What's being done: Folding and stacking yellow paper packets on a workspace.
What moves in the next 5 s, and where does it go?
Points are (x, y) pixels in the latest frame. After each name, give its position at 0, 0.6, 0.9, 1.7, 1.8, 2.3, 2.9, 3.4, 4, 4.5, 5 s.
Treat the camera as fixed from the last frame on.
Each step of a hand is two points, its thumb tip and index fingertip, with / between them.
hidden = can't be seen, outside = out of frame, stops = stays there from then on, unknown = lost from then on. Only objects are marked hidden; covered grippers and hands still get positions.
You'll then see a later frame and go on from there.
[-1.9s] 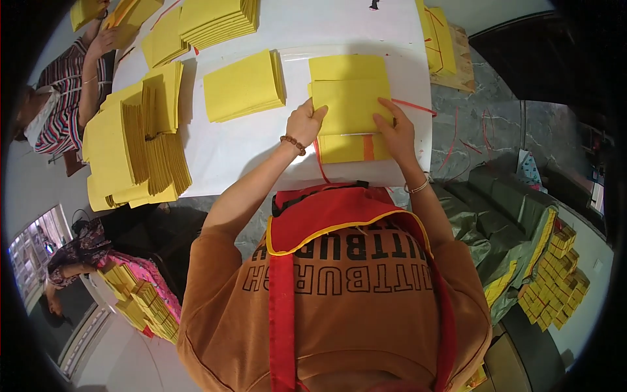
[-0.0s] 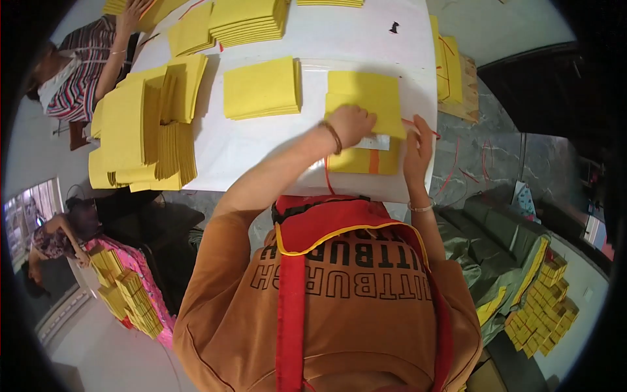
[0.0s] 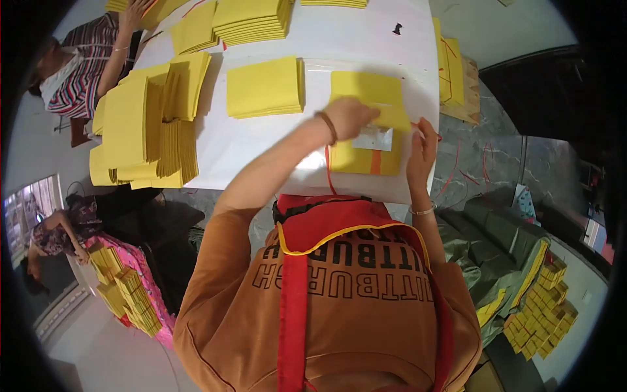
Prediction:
yellow paper packet: (366, 115) (259, 85) stops
yellow paper packet with foil square: (363, 152) (363, 152) (363, 152) (363, 152) (363, 122) (365, 121) (364, 120) (365, 118) (364, 118) (366, 117) (363, 122)
left hand: (355, 123)/(372, 106) (257, 99)/(270, 77) (262, 115)/(277, 85) (334, 149)/(345, 118) (349, 167)/(360, 142) (351, 149)/(349, 148) (348, 147)/(348, 147) (347, 148)/(346, 152) (348, 146)/(347, 149) (333, 146)/(350, 131) (339, 141)/(336, 135)
right hand: (413, 134)/(418, 118) (412, 132)/(411, 120) (406, 136)/(406, 124) (391, 140)/(392, 129) (382, 144)/(381, 136) (406, 126)/(388, 125) (404, 128)/(387, 126) (407, 128)/(387, 130) (393, 139)/(386, 132) (390, 147)/(387, 132) (386, 155)/(386, 144)

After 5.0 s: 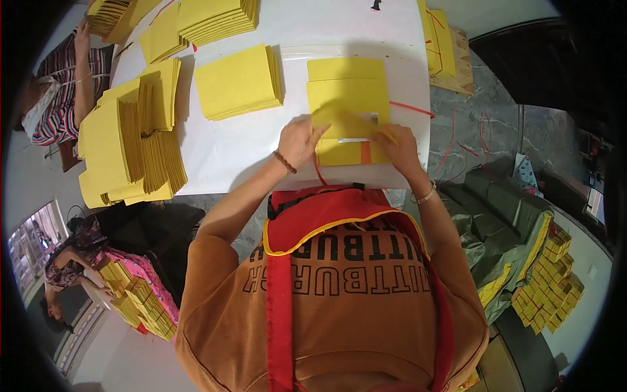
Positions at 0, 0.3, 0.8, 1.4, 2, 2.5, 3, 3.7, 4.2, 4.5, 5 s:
yellow paper packet with foil square: (348, 108) (352, 106) (350, 106) (348, 103) (250, 74) (242, 84) (243, 82) (235, 79) stops
yellow paper packet with foil square: (353, 153) (353, 153) (353, 153) (353, 153) (353, 153) (353, 153) (353, 153) (353, 153) (353, 153) (349, 110) (350, 105)
left hand: (325, 130)/(322, 123) (326, 110)/(316, 112) (334, 120)/(328, 97) (358, 138)/(355, 103) (251, 93)/(258, 64) (239, 100)/(251, 76) (232, 94)/(215, 77) (241, 81)/(222, 61) (325, 131)/(320, 104) (338, 162)/(347, 139) (337, 140)/(337, 137)
right hand: (376, 140)/(375, 128) (374, 119)/(383, 102) (372, 116)/(377, 99) (357, 113)/(369, 90) (399, 93)/(398, 75) (278, 100)/(278, 78) (273, 102)/(274, 87) (294, 99)/(294, 73) (383, 129)/(385, 114) (375, 133)/(370, 122) (398, 117)/(375, 117)

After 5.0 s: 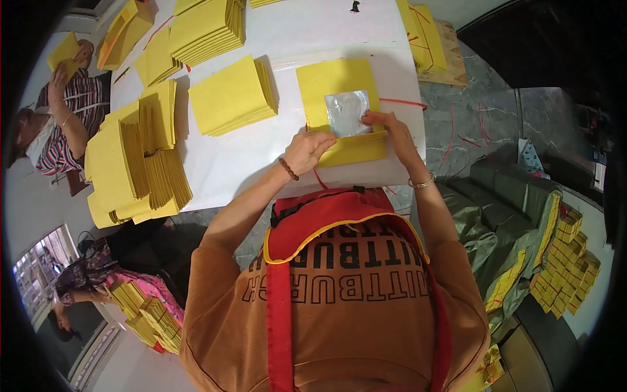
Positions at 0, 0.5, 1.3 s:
left hand: (333, 142)/(333, 139) (328, 139)/(329, 139) (314, 143)/(325, 131)
right hand: (390, 112)/(368, 115) (388, 113)/(371, 112) (379, 140)/(373, 124)

